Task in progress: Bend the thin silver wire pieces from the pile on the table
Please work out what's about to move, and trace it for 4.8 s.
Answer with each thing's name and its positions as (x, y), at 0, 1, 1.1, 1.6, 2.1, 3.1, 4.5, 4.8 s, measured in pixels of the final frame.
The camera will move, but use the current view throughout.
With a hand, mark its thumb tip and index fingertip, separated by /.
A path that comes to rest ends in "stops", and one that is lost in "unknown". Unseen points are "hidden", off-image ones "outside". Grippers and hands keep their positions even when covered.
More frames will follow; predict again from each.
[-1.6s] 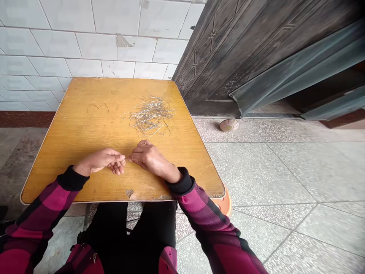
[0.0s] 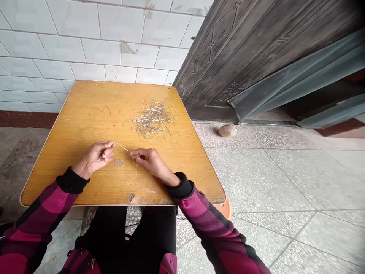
thin silver wire piece: (123, 148) (119, 159) (119, 161) (120, 165) (122, 167) (131, 156) stops
left hand: (114, 144)/(112, 147) (116, 145)/(113, 148) (119, 146)/(115, 149) (123, 149)/(119, 152) (127, 156)/(125, 160) (125, 162)/(119, 169) (121, 164)/(115, 170) (122, 164)/(119, 171)
right hand: (132, 158)/(129, 158) (128, 173)/(121, 172) (128, 175)/(122, 173) (125, 181)/(124, 181) (118, 188)/(118, 187) (127, 166)/(126, 167) (138, 145)/(140, 150) (138, 145)/(143, 151)

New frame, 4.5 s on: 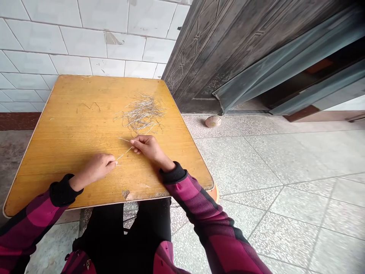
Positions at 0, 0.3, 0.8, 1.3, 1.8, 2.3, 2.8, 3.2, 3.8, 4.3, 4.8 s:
thin silver wire piece: (125, 152) (127, 154) (124, 148) (116, 144) (116, 148) (118, 151) stops
M-shaped silver wire piece: (88, 107) (88, 107) (88, 107) (88, 107) (88, 107) (88, 107) (88, 107) (88, 107) (88, 107) (88, 106) (84, 121)
left hand: (114, 162)/(108, 169) (114, 161)/(112, 169) (116, 159)/(110, 167) (113, 152)/(109, 161) (114, 153)/(110, 163) (109, 155)/(107, 157) (119, 159)/(113, 141) (116, 155)/(111, 139) (80, 120)/(80, 119) (79, 105)/(80, 105) (71, 116)/(70, 117)
right hand: (130, 141)/(133, 147) (130, 141)/(135, 147) (131, 138)/(135, 146) (126, 151)/(126, 154) (129, 154)/(130, 155) (133, 156)/(135, 158) (129, 159)/(136, 158) (133, 151)/(139, 154) (132, 154)/(135, 154) (131, 159)/(133, 157) (131, 161)/(132, 158)

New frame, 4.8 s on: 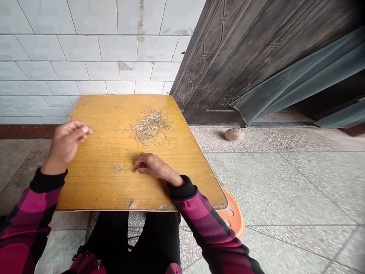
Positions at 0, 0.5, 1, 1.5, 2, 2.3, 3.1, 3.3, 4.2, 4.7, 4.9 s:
thin silver wire piece: (125, 161) (127, 157) (129, 150) (120, 149) (120, 145) hidden hidden hidden hidden hidden hidden
M-shaped silver wire piece: (97, 134) (117, 159) (118, 162) (122, 169) (120, 167) (121, 171) (122, 161) (122, 163) (119, 160) (116, 159) (115, 159)
left hand: (88, 130)/(87, 130) (114, 155)/(111, 158) (115, 159)/(115, 161) (121, 157)/(119, 161) (116, 154)/(115, 155) (117, 156)/(116, 157) (121, 158)/(122, 163) (120, 158)/(120, 162) (116, 151)/(114, 153) (110, 149)/(110, 149) (108, 147)/(109, 148)
right hand: (137, 171)/(138, 168) (126, 171)/(127, 170) (134, 146)/(130, 146) (122, 172)/(122, 167) (128, 155)/(117, 157) (127, 152)/(128, 141) (128, 165)/(126, 165) (125, 168)/(127, 169) (126, 164)/(120, 162) (126, 167)/(121, 160) (126, 169)/(120, 163)

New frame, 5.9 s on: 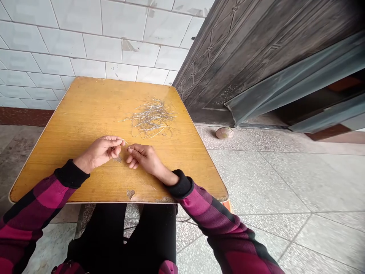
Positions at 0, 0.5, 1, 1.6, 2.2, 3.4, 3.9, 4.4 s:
M-shaped silver wire piece: (126, 145) (118, 144) (116, 144) (117, 154) (120, 161) (129, 146) (136, 152) (132, 157)
left hand: (122, 141)/(122, 145) (109, 130)/(108, 129) (109, 129)/(108, 128) (121, 139)/(119, 138) (127, 151)/(127, 154) (121, 156)/(113, 162) (125, 165)/(118, 172) (125, 150)/(122, 150)
right hand: (127, 148)/(127, 155) (123, 160)/(118, 161) (122, 163)/(120, 164) (122, 173)/(111, 169) (118, 177)/(110, 174) (138, 157)/(137, 162) (140, 142)/(140, 145) (135, 147)/(138, 152)

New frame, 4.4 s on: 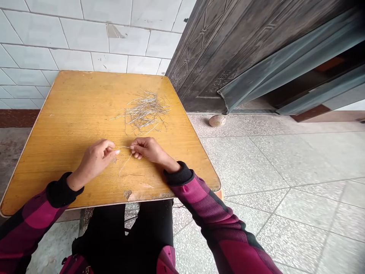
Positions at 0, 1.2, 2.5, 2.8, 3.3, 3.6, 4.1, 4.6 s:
M-shaped silver wire piece: (127, 158) (127, 156) (133, 149) (129, 154) (121, 143) (125, 147) (124, 146) (121, 156)
left hand: (118, 151)/(115, 152) (117, 144)/(115, 145) (123, 160)/(122, 165) (125, 164)/(127, 159) (121, 155)/(118, 152) (122, 156)/(120, 156) (123, 157)/(119, 157) (115, 150)/(114, 147)
right hand: (129, 148)/(132, 151) (131, 148)/(131, 150) (138, 138)/(139, 138) (135, 142)/(135, 139) (133, 153)/(130, 153) (132, 165)/(128, 165) (140, 162)/(136, 163) (144, 152)/(146, 154)

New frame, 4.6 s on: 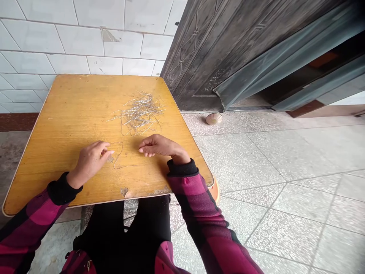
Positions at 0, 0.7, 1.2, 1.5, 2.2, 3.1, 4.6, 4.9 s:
M-shaped silver wire piece: (119, 156) (119, 156) (119, 156) (119, 156) (119, 150) (108, 124) hidden hidden
pile of thin silver wires: (141, 112) (141, 112) (141, 112) (141, 112) (141, 112) (138, 115) (76, 111) (72, 109)
left hand: (112, 151)/(110, 147) (113, 150)/(107, 134) (93, 134)/(88, 127) (89, 131)/(85, 126) (121, 174)/(120, 171) (101, 132)/(101, 136) (83, 132)/(72, 121) (91, 129)/(79, 118)
right hand: (139, 151)/(141, 153) (137, 139)/(138, 140) (151, 164)/(148, 161) (158, 173)/(155, 168) (159, 176)/(156, 174) (148, 99)/(151, 91) (114, 99)/(112, 95) (137, 109)/(137, 107)

